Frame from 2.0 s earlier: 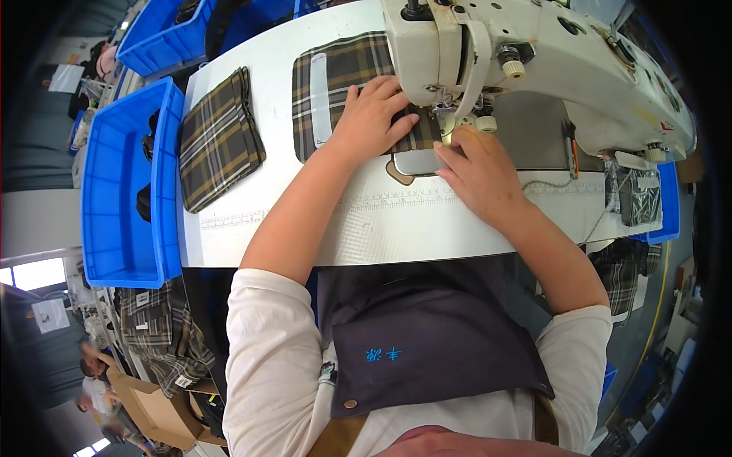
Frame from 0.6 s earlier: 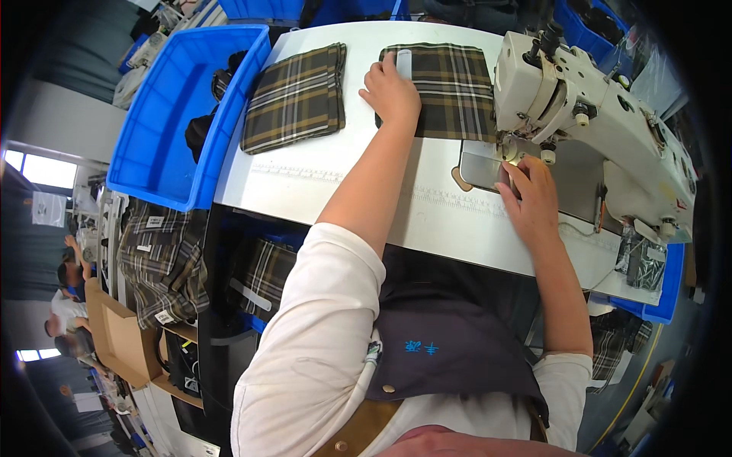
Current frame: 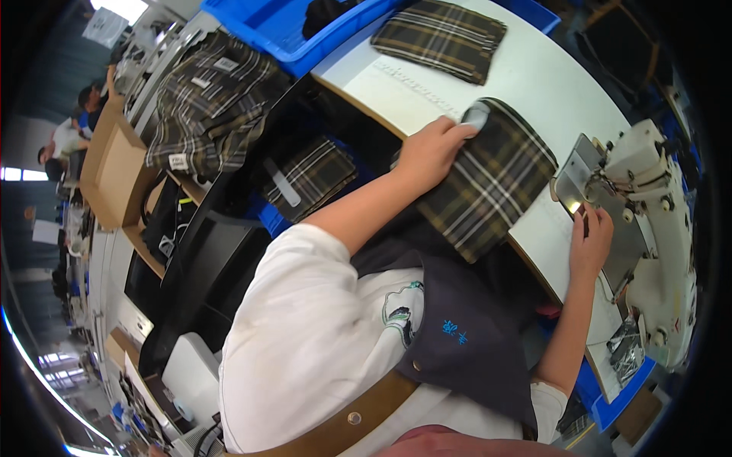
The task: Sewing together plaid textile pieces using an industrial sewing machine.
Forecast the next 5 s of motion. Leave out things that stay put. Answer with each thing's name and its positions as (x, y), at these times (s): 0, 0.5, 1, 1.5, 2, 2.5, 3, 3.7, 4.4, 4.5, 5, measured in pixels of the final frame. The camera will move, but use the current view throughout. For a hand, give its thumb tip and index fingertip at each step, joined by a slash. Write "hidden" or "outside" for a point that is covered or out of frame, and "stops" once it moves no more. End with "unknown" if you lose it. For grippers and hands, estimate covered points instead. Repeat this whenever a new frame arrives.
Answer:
plaid fabric panel with white strip: (480, 181) (313, 179) (309, 174) stops
plain plaid fabric piece: (440, 39) (440, 39) (440, 39) (440, 35) (507, 120) (521, 170) (521, 166) (522, 166) (565, 153) (572, 159) hidden
plaid fabric panel with white strip: (212, 86) (212, 86) (212, 86) (212, 86) (212, 86) (212, 86) (209, 89) (235, 107) (503, 175) (507, 177) (526, 176)
left hand: (459, 145)/(470, 131) (278, 187)/(261, 186) (393, 94)/(388, 83) (472, 60)/(466, 58) (525, 194)/(518, 186) (319, 93)/(314, 90) (249, 95)/(241, 76) (282, 57)/(280, 52) (532, 104)/(529, 86) (552, 139)/(557, 118) (565, 161)/(562, 147)
right hand: (579, 217)/(587, 206) (584, 216)/(589, 201) (464, 159)/(459, 136) (528, 206)/(533, 190) (543, 212)/(550, 193) (540, 217)/(551, 202) (543, 218)/(554, 203) (542, 219)/(554, 202) (522, 228)/(534, 214) (523, 228)/(534, 213) (536, 237)/(541, 224)

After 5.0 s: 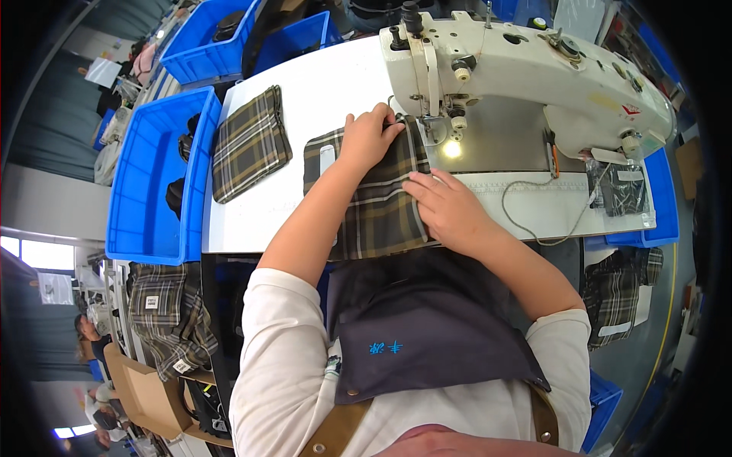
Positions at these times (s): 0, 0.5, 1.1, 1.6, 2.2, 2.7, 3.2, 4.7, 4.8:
plaid fabric panel with white strip: (368, 192) (376, 204) (380, 203) (376, 204) (377, 197) (380, 199) (382, 203) (374, 167) (373, 167)
left hand: (401, 131)/(389, 125) (405, 140)/(393, 137) (407, 139)/(395, 139) (417, 157)/(423, 145) (424, 157)/(428, 138) (425, 190)/(431, 165) (419, 264)/(424, 251) (424, 215)/(433, 184) (424, 213)/(433, 182)
right hand: (426, 218)/(421, 205) (437, 238)/(432, 226) (443, 235)/(438, 221) (444, 247)/(439, 230) (444, 245)/(440, 226) (450, 255)/(446, 240) (439, 255)/(436, 271) (444, 234)/(440, 227) (445, 232)/(440, 225)

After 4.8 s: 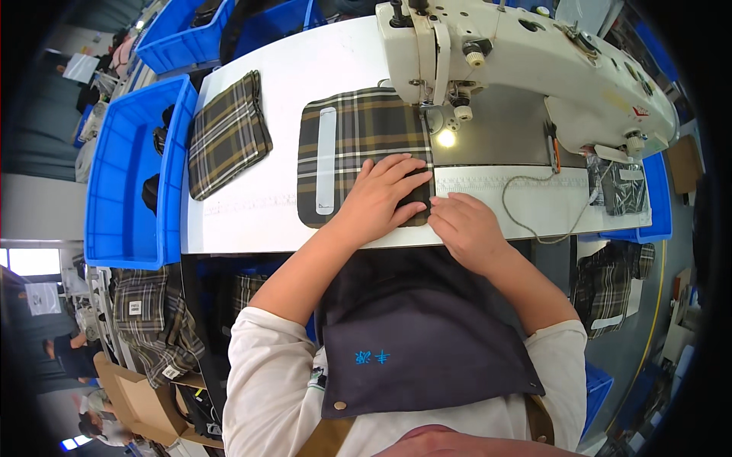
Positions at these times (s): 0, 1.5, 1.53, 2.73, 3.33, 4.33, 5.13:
plaid fabric panel with white strip: (364, 158) (352, 81) (353, 81) (347, 82) (229, 279) (219, 354) (219, 354)
plain plaid fabric piece: (229, 135) (229, 135) (229, 135) (229, 135) (229, 135) (224, 137) (337, 168)
left hand: (418, 207)/(428, 174) (406, 119)/(407, 99) (406, 117)/(407, 97) (314, 83)/(291, 77) (246, 279)/(237, 267) (257, 139)/(249, 140) (397, 218)/(391, 205)
right hand: (440, 228)/(436, 220) (433, 168)/(431, 137) (433, 168)/(432, 136) (436, 164)/(438, 138) (453, 144)/(449, 124) (450, 149)/(448, 133) (405, 195)/(400, 177)

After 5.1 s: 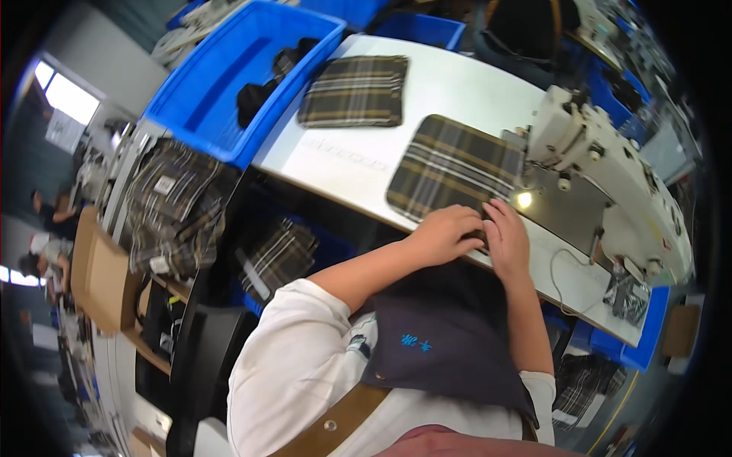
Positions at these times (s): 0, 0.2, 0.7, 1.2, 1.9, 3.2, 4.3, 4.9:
plain plaid fabric piece: (455, 174) (462, 179) (459, 176) (458, 180) (507, 192) hidden hidden hidden
plaid fabric panel with white strip: (174, 192) (174, 192) (176, 189) (307, 199) (463, 192) (477, 206) (481, 210) (483, 218)
left hand: (475, 237)/(476, 226) (396, 199)/(394, 189) (199, 193)/(195, 184) (329, 136)/(343, 137) (497, 163)/(490, 152) (501, 184)/(511, 180) (506, 198)/(520, 187) (469, 281)/(484, 274)
right hand: (489, 224)/(491, 209) (490, 226)/(496, 210) (490, 225)/(496, 207) (481, 229)/(491, 209) (477, 248)/(481, 229) (490, 263)/(495, 248) (499, 266)/(503, 253) (487, 284)/(477, 293)

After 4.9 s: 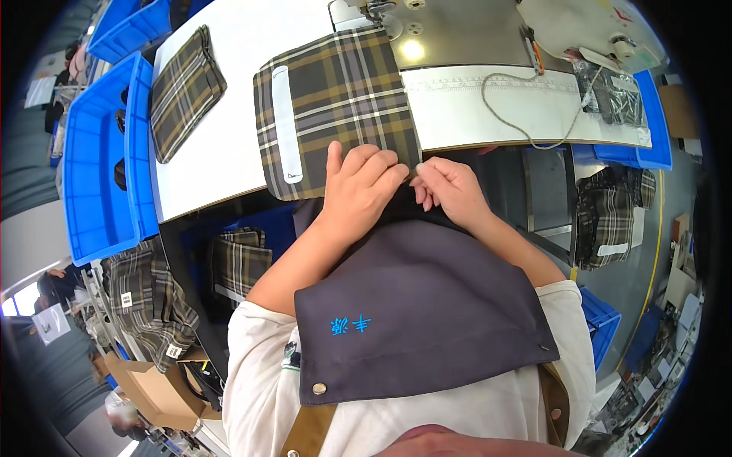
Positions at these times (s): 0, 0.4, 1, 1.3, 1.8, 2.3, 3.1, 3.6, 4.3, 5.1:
plaid fabric panel with white strip: (337, 114) (342, 111) (321, 93) (316, 75) (311, 47) (303, 25) (286, 9) (285, 11) (294, 8) (229, 282)
left hand: (395, 180)/(402, 164) (393, 170)/(404, 165) (386, 140)/(395, 105) (384, 121)/(389, 89) (376, 91)/(377, 64) (371, 61)/(366, 40) (355, 28)/(356, 11) (355, 25)/(356, 10) (270, 26)/(246, 22) (234, 288)/(225, 294)
right hand: (419, 169)/(417, 185) (432, 161)/(432, 151) (421, 170)/(416, 159) (417, 146)/(411, 136) (414, 114)/(408, 107) (406, 85)/(401, 78) (398, 80)/(392, 48) (400, 78)/(395, 49) (402, 74)/(400, 49) (422, 49)/(412, 31)

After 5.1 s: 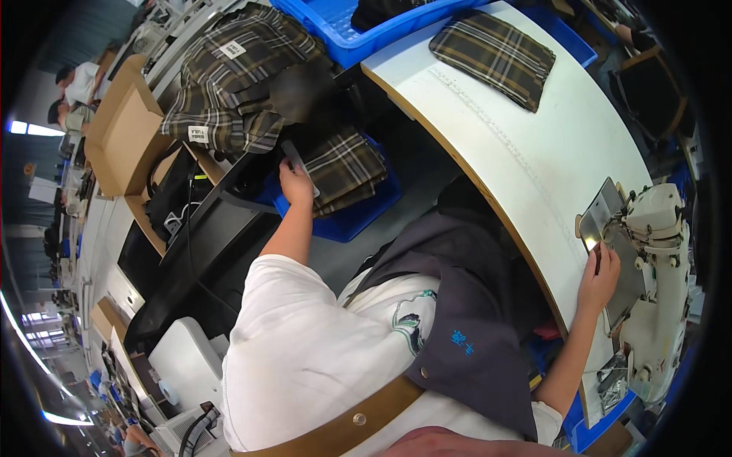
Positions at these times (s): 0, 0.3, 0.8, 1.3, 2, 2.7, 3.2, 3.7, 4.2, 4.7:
plain plaid fabric piece: (493, 57) (493, 57) (495, 54) (522, 61) (547, 208) (549, 207) (505, 203) (595, 206) (544, 288) hidden
plaid fabric panel with white strip: (240, 59) (240, 59) (240, 59) (240, 59) (240, 59) (246, 55) (603, 275) (541, 213) (568, 220) (567, 225)
left hand: (300, 163)/(286, 155) (348, 123)/(333, 105) (511, 82)/(504, 79) (537, 92)/(528, 94) (364, 76)/(357, 68) (282, 52)/(278, 49) (590, 169)/(592, 155) (580, 189)/(576, 177) (587, 197)/(585, 190) (587, 196)/(584, 189)
right hand: (595, 255)/(604, 242) (597, 259)/(606, 248) (590, 261)/(600, 251) (586, 257)/(597, 251) (563, 256)/(577, 242) (568, 259)/(580, 245) (568, 254)/(578, 239) (550, 264)/(561, 250) (553, 270)/(568, 258) (548, 278)/(560, 263)

